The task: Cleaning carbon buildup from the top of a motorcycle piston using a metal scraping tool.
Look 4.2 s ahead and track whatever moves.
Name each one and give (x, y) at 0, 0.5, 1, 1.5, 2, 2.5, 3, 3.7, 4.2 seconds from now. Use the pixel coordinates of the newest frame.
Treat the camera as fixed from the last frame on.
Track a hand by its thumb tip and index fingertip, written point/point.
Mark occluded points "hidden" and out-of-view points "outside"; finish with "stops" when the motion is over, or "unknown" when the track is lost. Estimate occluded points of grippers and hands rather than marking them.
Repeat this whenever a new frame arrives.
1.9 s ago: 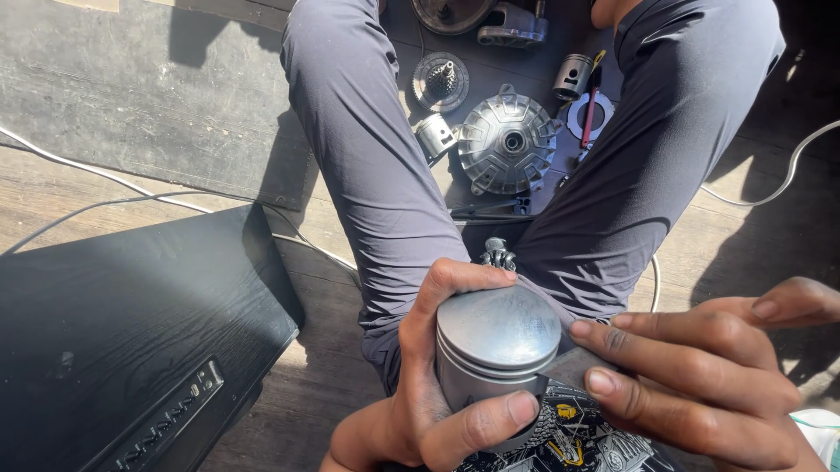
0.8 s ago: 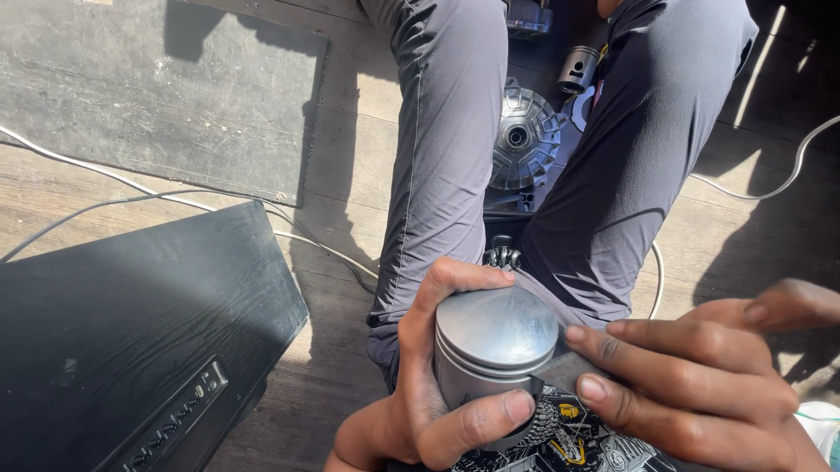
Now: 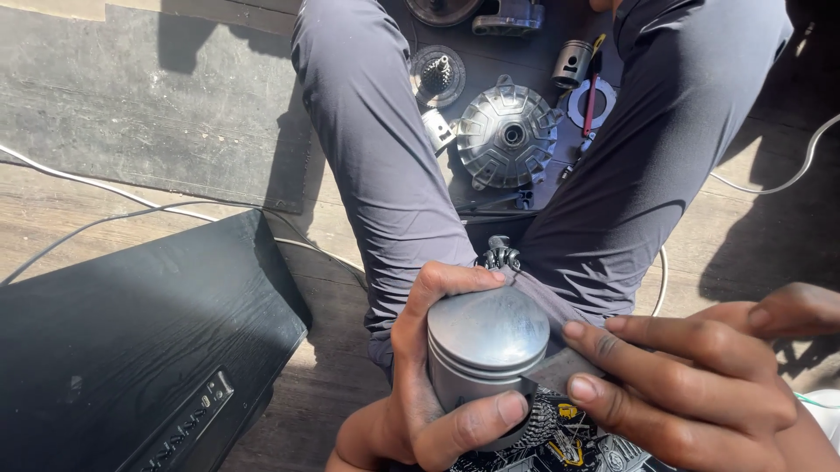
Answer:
large silver piston: (486, 359) (482, 374) (496, 379) (498, 381) (491, 371) (495, 376) (487, 377) (510, 380) (515, 380)
flat metal scraper blade: (554, 372) (570, 367) (575, 401) (561, 406) (552, 387) (557, 400) (550, 389) (570, 395) (568, 408)
left hand: (499, 412)/(505, 280) (491, 437)/(502, 300) (506, 448)/(511, 309) (509, 446)/(510, 309) (507, 428)/(505, 300) (507, 440)/(514, 305) (503, 430)/(504, 304) (523, 429)/(524, 307) (523, 439)/(535, 317)
right hand: (606, 410)/(571, 380) (592, 364)/(593, 393) (619, 401)/(599, 416) (632, 397)/(602, 356) (647, 386)/(636, 342) (597, 406)/(580, 419) (592, 409)/(581, 408) (620, 433)/(588, 417) (608, 414)/(589, 412)

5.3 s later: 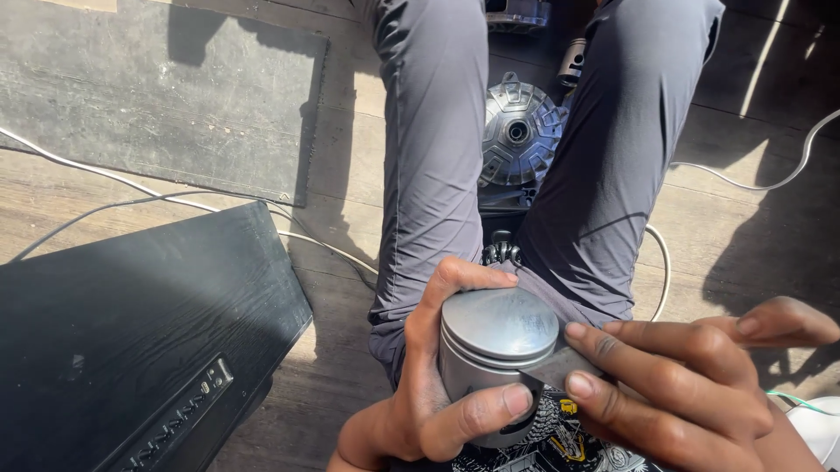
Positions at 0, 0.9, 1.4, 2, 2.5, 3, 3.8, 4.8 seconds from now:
large silver piston: (497, 354) (505, 368) (500, 350) (491, 343) (488, 345) (485, 345) (480, 346) (477, 338)
flat metal scraper blade: (555, 370) (587, 399) (569, 388) (559, 363) (551, 348) (552, 370) (536, 351) (529, 355)
left hand: (507, 400)/(511, 289) (501, 426)/(525, 307) (506, 406)/(516, 289) (501, 389)/(507, 279) (500, 384)/(503, 277) (494, 391)/(501, 278) (489, 389)/(497, 282) (488, 382)/(494, 272)
right hand: (591, 413)/(572, 379) (600, 386)/(613, 390) (600, 402)/(588, 393) (584, 383)/(570, 383) (594, 367)/(561, 369) (590, 401)/(567, 392) (551, 369)/(545, 385) (573, 378)/(552, 374)

